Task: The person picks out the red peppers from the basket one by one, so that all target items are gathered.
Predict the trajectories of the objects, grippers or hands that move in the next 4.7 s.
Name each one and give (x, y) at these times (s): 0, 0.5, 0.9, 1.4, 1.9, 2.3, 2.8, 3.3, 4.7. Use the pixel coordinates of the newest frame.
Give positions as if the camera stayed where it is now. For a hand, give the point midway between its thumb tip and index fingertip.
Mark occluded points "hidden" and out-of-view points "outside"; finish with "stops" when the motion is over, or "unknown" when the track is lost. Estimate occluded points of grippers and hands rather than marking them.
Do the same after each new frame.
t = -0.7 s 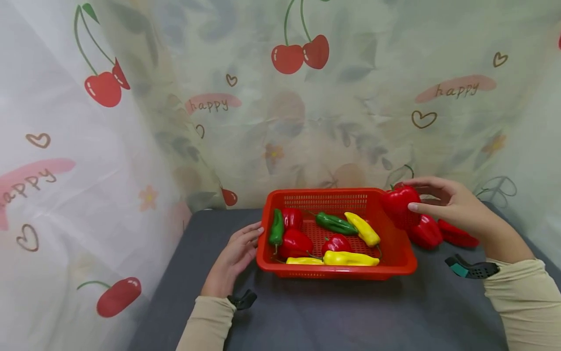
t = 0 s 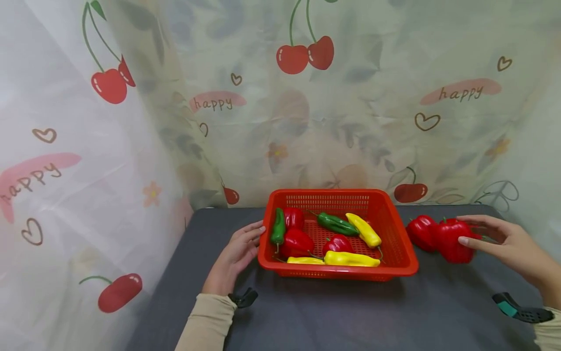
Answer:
red bell pepper: (455, 241) (470, 258) (477, 265) (479, 266) (474, 261) (484, 265) stops
right hand: (451, 226) (468, 241) (476, 247) (478, 249) (481, 245) (484, 241) (469, 228) (428, 211) (337, 214)

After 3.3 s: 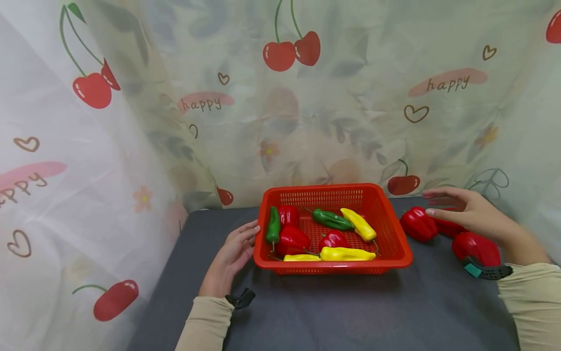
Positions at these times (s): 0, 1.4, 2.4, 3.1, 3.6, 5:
right hand: (420, 203) (331, 210) (324, 227) (324, 233) stops

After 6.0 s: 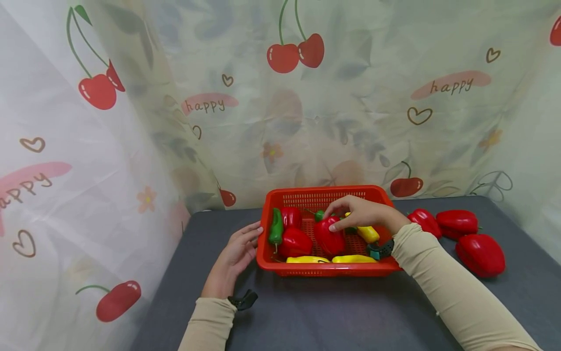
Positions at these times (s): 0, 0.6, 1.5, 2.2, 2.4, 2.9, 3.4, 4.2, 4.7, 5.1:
red bell pepper: (330, 235) (335, 229) (364, 217) (407, 215) (419, 219) (433, 231) (439, 238) (444, 246) (439, 251) (439, 251)
right hand: (326, 223) (333, 217) (366, 205) (408, 202) (419, 205) (432, 217) (437, 225) (439, 231) stops

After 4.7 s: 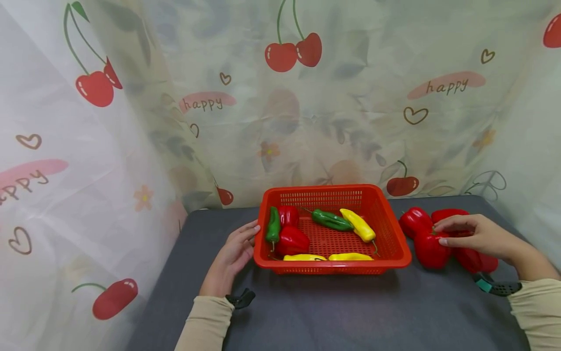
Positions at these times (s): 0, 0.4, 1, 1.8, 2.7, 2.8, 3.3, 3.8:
right hand: (433, 234) (431, 232) (426, 222) (375, 217) (316, 219) (312, 219) (296, 223) (288, 228)

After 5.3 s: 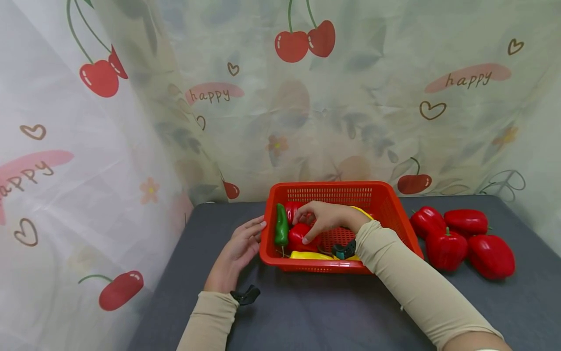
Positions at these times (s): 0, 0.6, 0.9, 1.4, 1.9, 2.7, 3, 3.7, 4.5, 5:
red bell pepper: (303, 238) (304, 237) (304, 237) (305, 237) (306, 237) (321, 214) (333, 210) (381, 215) (450, 252) (485, 272)
right hand: (297, 231) (298, 230) (299, 230) (300, 230) (301, 228) (319, 203) (335, 197) (386, 201) (454, 227) (479, 248)

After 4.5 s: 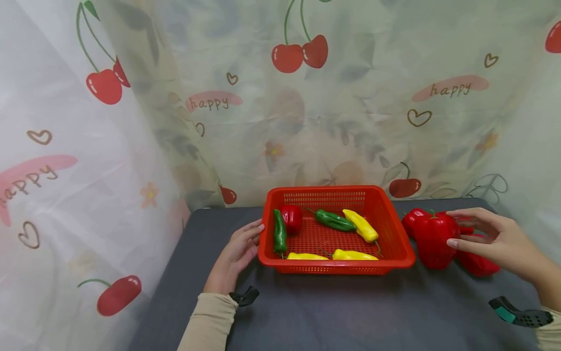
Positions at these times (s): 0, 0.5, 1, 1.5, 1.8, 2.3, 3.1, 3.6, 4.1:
red bell pepper: (436, 239) (466, 255) (474, 269) (433, 285) stops
right hand: (442, 225) (466, 245) (476, 260) (470, 267) (465, 266) (459, 262) (436, 242) (406, 220) (374, 205)

